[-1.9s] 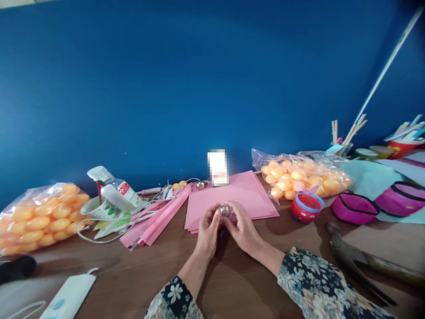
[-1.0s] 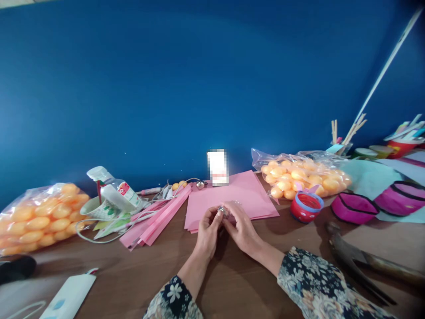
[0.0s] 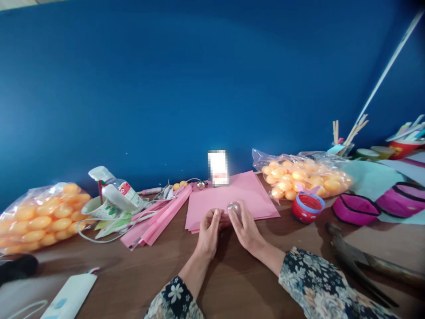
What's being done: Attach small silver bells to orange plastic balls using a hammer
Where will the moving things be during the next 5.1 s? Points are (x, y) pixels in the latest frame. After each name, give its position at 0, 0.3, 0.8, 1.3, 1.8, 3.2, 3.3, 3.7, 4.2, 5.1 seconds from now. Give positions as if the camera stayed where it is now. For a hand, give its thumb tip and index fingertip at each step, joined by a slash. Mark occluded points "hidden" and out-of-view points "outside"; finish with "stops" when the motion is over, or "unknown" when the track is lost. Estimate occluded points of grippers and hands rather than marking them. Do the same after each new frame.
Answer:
orange plastic ball with silver studs: (234, 209) (230, 213) (217, 211) (222, 214) (222, 212) (225, 213) (226, 213) (225, 212) stops
left hand: (219, 211)/(224, 212) (222, 213)/(222, 206) (214, 209)/(219, 206) (215, 211)/(221, 203) (221, 213)/(220, 206) (225, 214)/(223, 204) (226, 215)/(225, 204) (225, 215)/(223, 204) stops
right hand: (231, 210)/(231, 205) (235, 208)/(229, 212) (243, 202)/(233, 197) (233, 206)/(229, 205) (230, 213)/(224, 208) (234, 212)/(229, 212) (235, 211)/(229, 212) (233, 212)/(227, 211) stops

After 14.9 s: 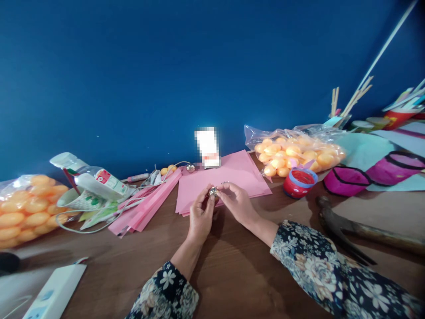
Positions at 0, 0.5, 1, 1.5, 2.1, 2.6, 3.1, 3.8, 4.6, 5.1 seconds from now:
left hand: (214, 196)/(210, 185) (213, 195)/(210, 185) (215, 197)/(210, 184) (216, 197)/(211, 186) (216, 197)/(212, 187) (217, 199)/(212, 188) (216, 196)/(211, 184) (206, 193)/(205, 185) (212, 195)/(209, 187) (214, 196)/(209, 186)
right hand: (220, 191)/(218, 191) (220, 192)/(218, 190) (218, 191)/(215, 188) (220, 192)/(215, 186) (219, 192)/(216, 188) (219, 191)/(216, 190) (228, 183)/(223, 183) (232, 187)/(231, 187) (226, 189)/(224, 190) (223, 191)/(219, 192)

